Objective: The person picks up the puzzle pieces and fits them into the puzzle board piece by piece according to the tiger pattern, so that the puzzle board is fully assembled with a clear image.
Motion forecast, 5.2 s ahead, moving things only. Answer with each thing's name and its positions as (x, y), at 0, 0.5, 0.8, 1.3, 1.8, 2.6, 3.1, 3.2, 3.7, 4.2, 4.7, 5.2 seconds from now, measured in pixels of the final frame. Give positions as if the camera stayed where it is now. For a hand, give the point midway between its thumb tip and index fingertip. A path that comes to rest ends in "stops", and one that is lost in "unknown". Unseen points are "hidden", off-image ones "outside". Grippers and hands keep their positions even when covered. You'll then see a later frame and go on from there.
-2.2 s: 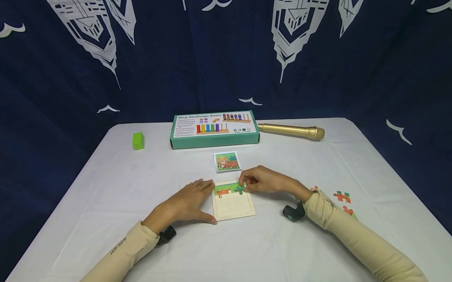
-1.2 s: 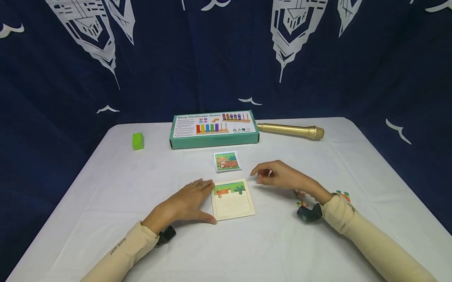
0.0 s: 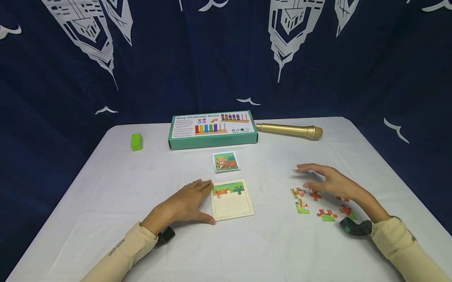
orange tiger-face puzzle piece with light green edge: (297, 193) (297, 193) (297, 193) (297, 193) (297, 193) (297, 192) (296, 191) (296, 190) (296, 190) (295, 186) (298, 180) (297, 180)
right hand: (305, 180) (305, 190) (306, 192) (307, 194) (307, 196) (305, 193) (305, 193) (305, 192) (304, 193) (303, 188) (304, 179) (304, 180)

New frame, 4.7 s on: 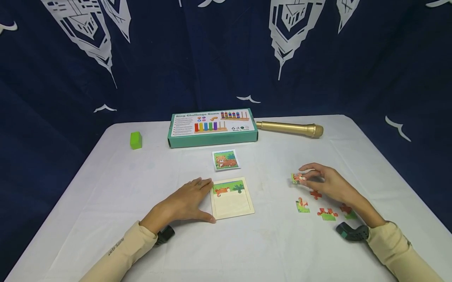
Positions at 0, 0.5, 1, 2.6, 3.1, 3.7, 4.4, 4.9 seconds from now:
orange tiger-face puzzle piece with light green edge: (298, 179) (297, 178) (294, 175) (254, 173) (245, 173) (235, 178) (223, 190) (221, 195)
right hand: (305, 178) (304, 179) (300, 175) (265, 173) (257, 174) (247, 179) (236, 188) (232, 193)

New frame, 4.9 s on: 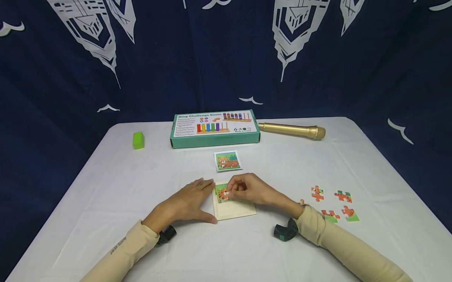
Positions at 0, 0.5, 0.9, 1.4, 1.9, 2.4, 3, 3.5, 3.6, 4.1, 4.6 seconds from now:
right hand: (234, 194) (232, 197) (233, 198) (234, 198) (233, 198) (230, 201) (231, 200) (254, 188) (261, 186) (296, 175) (317, 177)

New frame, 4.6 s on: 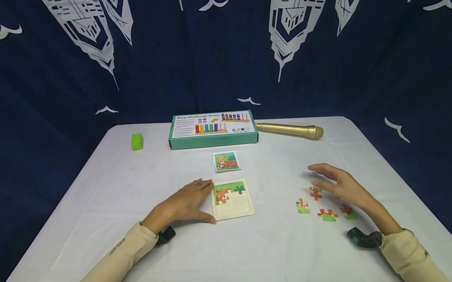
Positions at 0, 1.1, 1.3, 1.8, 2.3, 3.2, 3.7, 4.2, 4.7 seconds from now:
orange tiger center puzzle piece: (316, 193) (316, 192) (316, 191) (315, 192) (314, 189) (317, 178) (312, 168) (293, 167) (274, 169)
right hand: (314, 176) (322, 191) (322, 192) (322, 193) (324, 192) (326, 177) (322, 169) (303, 168) (285, 171)

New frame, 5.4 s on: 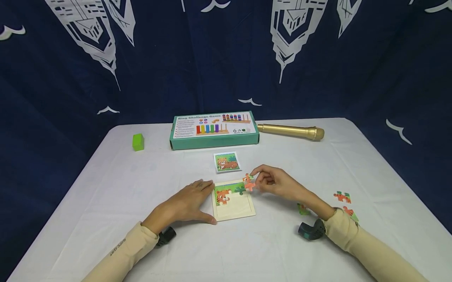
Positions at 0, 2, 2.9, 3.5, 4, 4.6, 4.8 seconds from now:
orange tiger center puzzle piece: (249, 183) (231, 198) stops
right hand: (260, 182) (240, 198) stops

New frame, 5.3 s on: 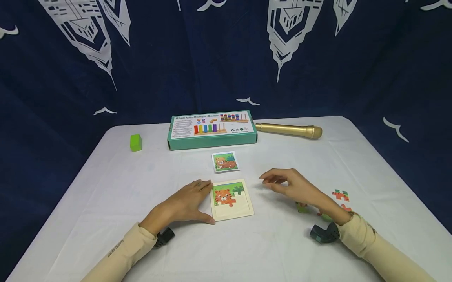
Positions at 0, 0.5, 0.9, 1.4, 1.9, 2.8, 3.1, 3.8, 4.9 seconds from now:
orange and dark green puzzle piece: (340, 195) (340, 195) (340, 195) (340, 195) (340, 193) (339, 192) (338, 191) (332, 182) (316, 171)
right hand: (268, 183) (310, 176) (335, 180) (344, 190) (345, 194) (349, 194) (348, 192) (343, 181) (326, 171)

